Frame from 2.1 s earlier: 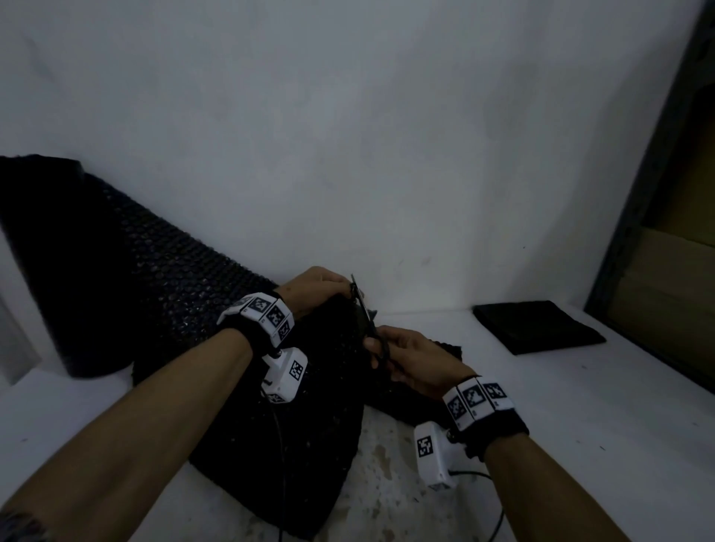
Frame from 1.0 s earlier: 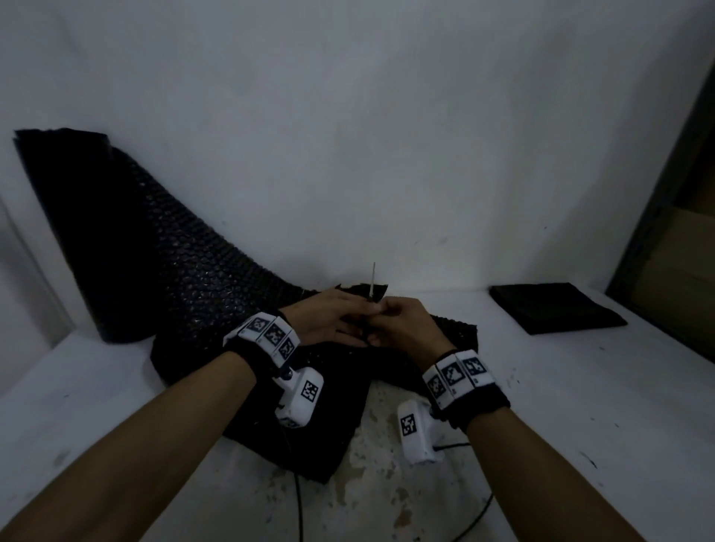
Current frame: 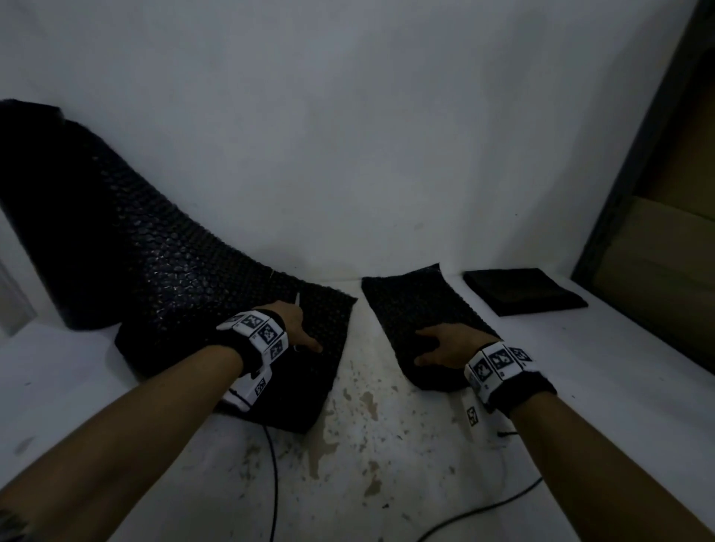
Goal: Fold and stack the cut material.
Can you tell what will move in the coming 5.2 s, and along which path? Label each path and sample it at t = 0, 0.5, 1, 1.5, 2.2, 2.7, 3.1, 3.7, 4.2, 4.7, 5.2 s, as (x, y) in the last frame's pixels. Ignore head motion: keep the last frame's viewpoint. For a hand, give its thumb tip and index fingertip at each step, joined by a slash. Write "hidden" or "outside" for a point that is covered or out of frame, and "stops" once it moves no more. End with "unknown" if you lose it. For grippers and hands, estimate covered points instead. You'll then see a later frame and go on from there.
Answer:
piece of black bubble mesh: (425, 322) (428, 331) (423, 327) (420, 349) (421, 342) (413, 337) (415, 341) (419, 341) (410, 341) (416, 338) (419, 339)
left hand: (325, 346)/(290, 338) (409, 384)/(403, 354) (391, 320)/(383, 328) (370, 350)/(363, 351) (393, 349)/(372, 349) (371, 339)/(369, 335) (372, 337)/(365, 340) (372, 333)/(366, 332) (374, 332)/(365, 331) (408, 362)/(415, 325) (395, 367)/(400, 319)
right hand: (412, 359)/(419, 328) (440, 346)/(431, 338) (457, 365)/(460, 356) (464, 366)/(461, 358) (464, 347)/(467, 344) (455, 322)/(457, 316) (461, 328)/(468, 334) (473, 336)/(479, 337) (416, 364)/(419, 323) (417, 368)/(417, 326) (476, 377)/(459, 337)

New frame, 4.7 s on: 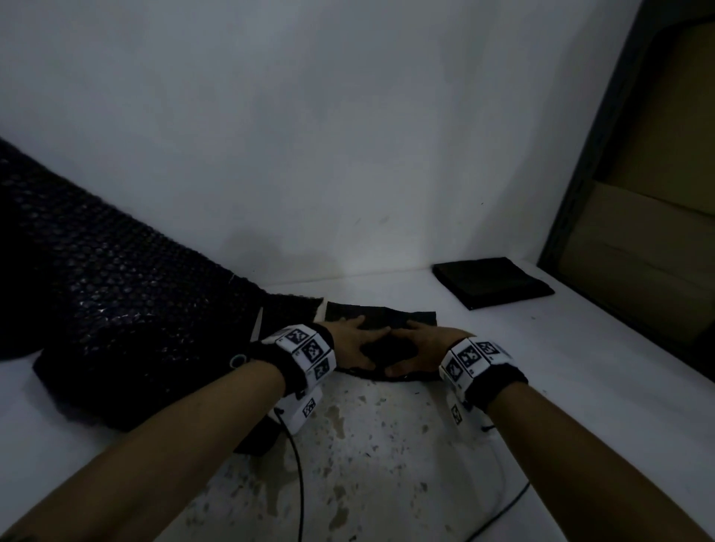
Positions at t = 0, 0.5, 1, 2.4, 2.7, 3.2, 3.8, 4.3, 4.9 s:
piece of black bubble mesh: (382, 343) (386, 344) (385, 343) (463, 295) (489, 274) (490, 276) (487, 279) stops
left hand: (376, 368)/(383, 326) (362, 375)/(367, 321) (362, 375)/(366, 321) (440, 299)/(436, 292) (462, 284)/(464, 276) (470, 285)/(459, 279) (477, 287)/(456, 250) (495, 301)/(483, 265) (482, 310)/(469, 266)
right hand: (385, 374)/(385, 327) (446, 379)/(428, 337) (413, 359)/(442, 347) (514, 306)/(513, 302) (540, 275)/(553, 257) (533, 283)/(537, 291) (481, 292)/(487, 269) (490, 296)/(489, 269) (487, 299)/(492, 267)

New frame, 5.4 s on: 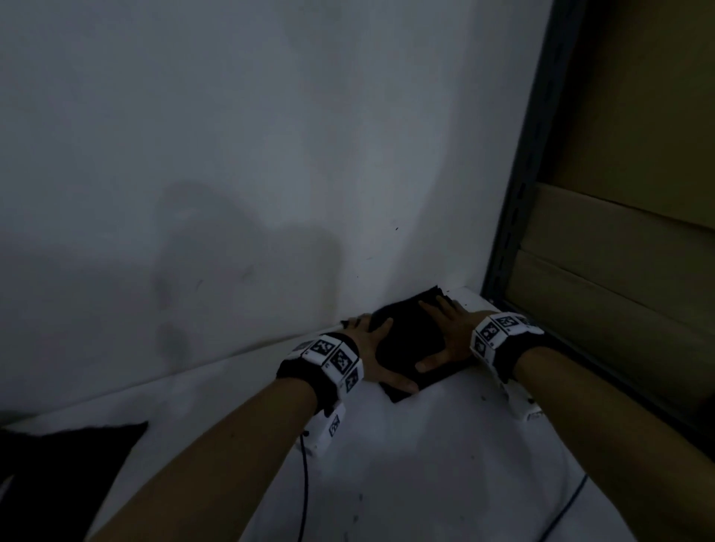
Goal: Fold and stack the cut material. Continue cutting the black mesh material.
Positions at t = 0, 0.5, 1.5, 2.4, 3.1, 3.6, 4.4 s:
scissors: outside outside outside (259, 402) (272, 411) (265, 408) outside
roll of black bubble mesh: (54, 475) (54, 475) (54, 475) outside outside outside outside
piece of black bubble mesh: (411, 341) (408, 352) (409, 360) stops
left hand: (409, 387)/(390, 317) (357, 344)/(345, 337) outside outside outside outside/(93, 535) outside
right hand: (415, 367)/(417, 302) (399, 346)/(413, 316) outside (246, 457)/(265, 454) (265, 453)/(275, 449) (249, 445)/(261, 439) outside

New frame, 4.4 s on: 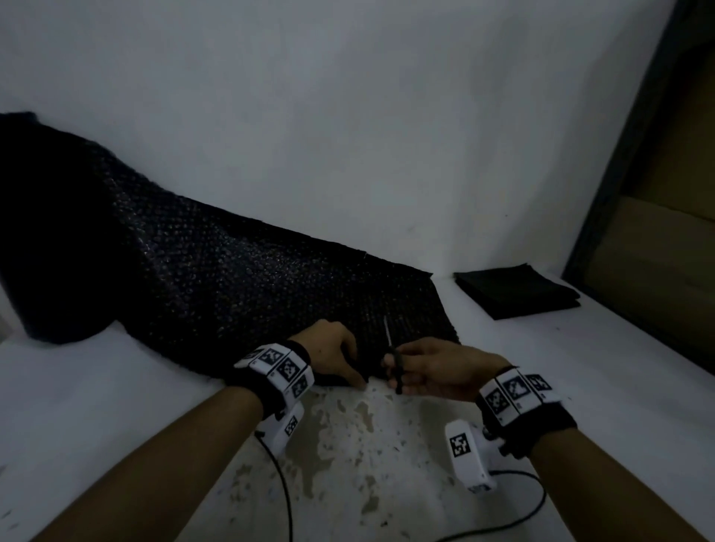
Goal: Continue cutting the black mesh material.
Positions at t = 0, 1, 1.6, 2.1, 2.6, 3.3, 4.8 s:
scissors: (393, 354) (381, 401) (367, 384) (369, 388) (368, 381) (369, 376) (367, 356)
left hand: (365, 382)/(354, 361) (351, 366)/(346, 365) (354, 363)/(348, 362) (349, 366)/(347, 368) (349, 361)/(346, 363) (350, 359)/(345, 361) (340, 349)/(334, 350)
right hand: (385, 356)/(379, 365) (375, 384)/(364, 422) (358, 378)/(351, 403) (359, 386)/(349, 401) (355, 368)/(352, 394) (358, 370)/(351, 386) (349, 347)/(349, 376)

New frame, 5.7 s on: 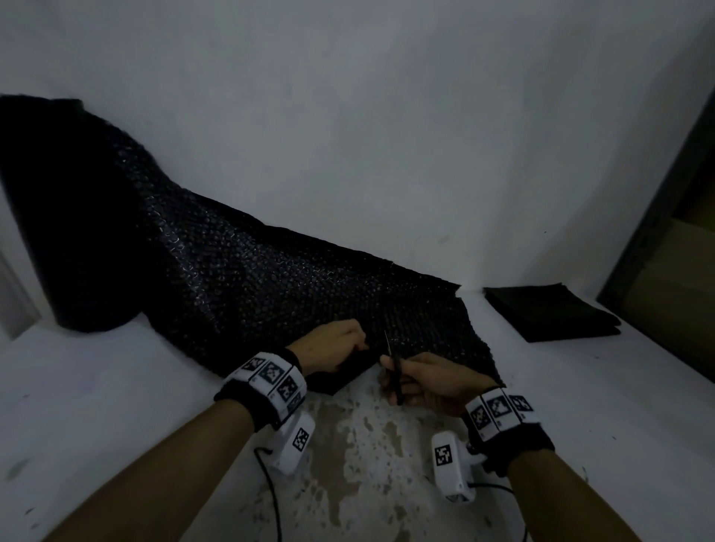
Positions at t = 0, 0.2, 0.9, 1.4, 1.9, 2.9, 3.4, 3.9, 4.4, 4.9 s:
scissors: (393, 362) (394, 362) (395, 367) (394, 360) (391, 358) (390, 341) (390, 339) (391, 344) (402, 356) (398, 349)
left hand: (364, 336)/(363, 347) (373, 362)/(374, 334) (374, 377)/(374, 336) (373, 380)/(375, 338) (372, 381)/(376, 341) (354, 374)/(367, 340) (366, 364)/(367, 318) (366, 364)/(364, 322) (365, 362)/(362, 324) (352, 337)/(362, 326)
right hand: (380, 359)/(378, 383) (382, 358)/(379, 382) (378, 364)/(377, 385) (379, 354)/(378, 374) (378, 352)/(377, 373) (375, 337)/(376, 358) (376, 335)/(380, 356) (377, 339)/(380, 357) (399, 341)/(390, 372) (395, 330)/(385, 360)

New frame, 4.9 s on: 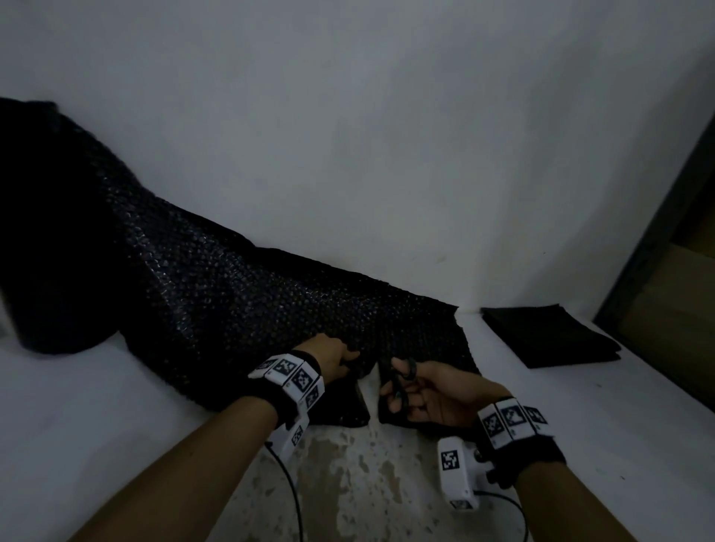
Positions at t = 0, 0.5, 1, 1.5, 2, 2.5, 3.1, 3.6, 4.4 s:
scissors: (397, 379) (387, 371) (384, 358) (382, 356) (385, 359) (384, 355) (385, 355) (383, 341) (398, 321)
roll of black bubble mesh: (201, 288) (202, 287) (202, 285) (200, 288) (202, 288) (202, 287) (197, 290) (202, 288) (208, 274)
left hand: (347, 363)/(357, 349) (346, 359)/(358, 349) (347, 360)/(362, 350) (347, 360)/(364, 354) (346, 360)/(362, 353) (346, 367)/(362, 359) (346, 380)/(364, 370) (357, 384)/(369, 380) (385, 234)/(377, 241)
right hand: (394, 359)/(382, 390) (381, 353)/(374, 380) (375, 342)/(371, 368) (369, 340)/(367, 366) (372, 347)/(372, 368) (371, 347)/(370, 373) (369, 344)/(370, 370) (371, 346)/(364, 358) (396, 341)/(380, 341)

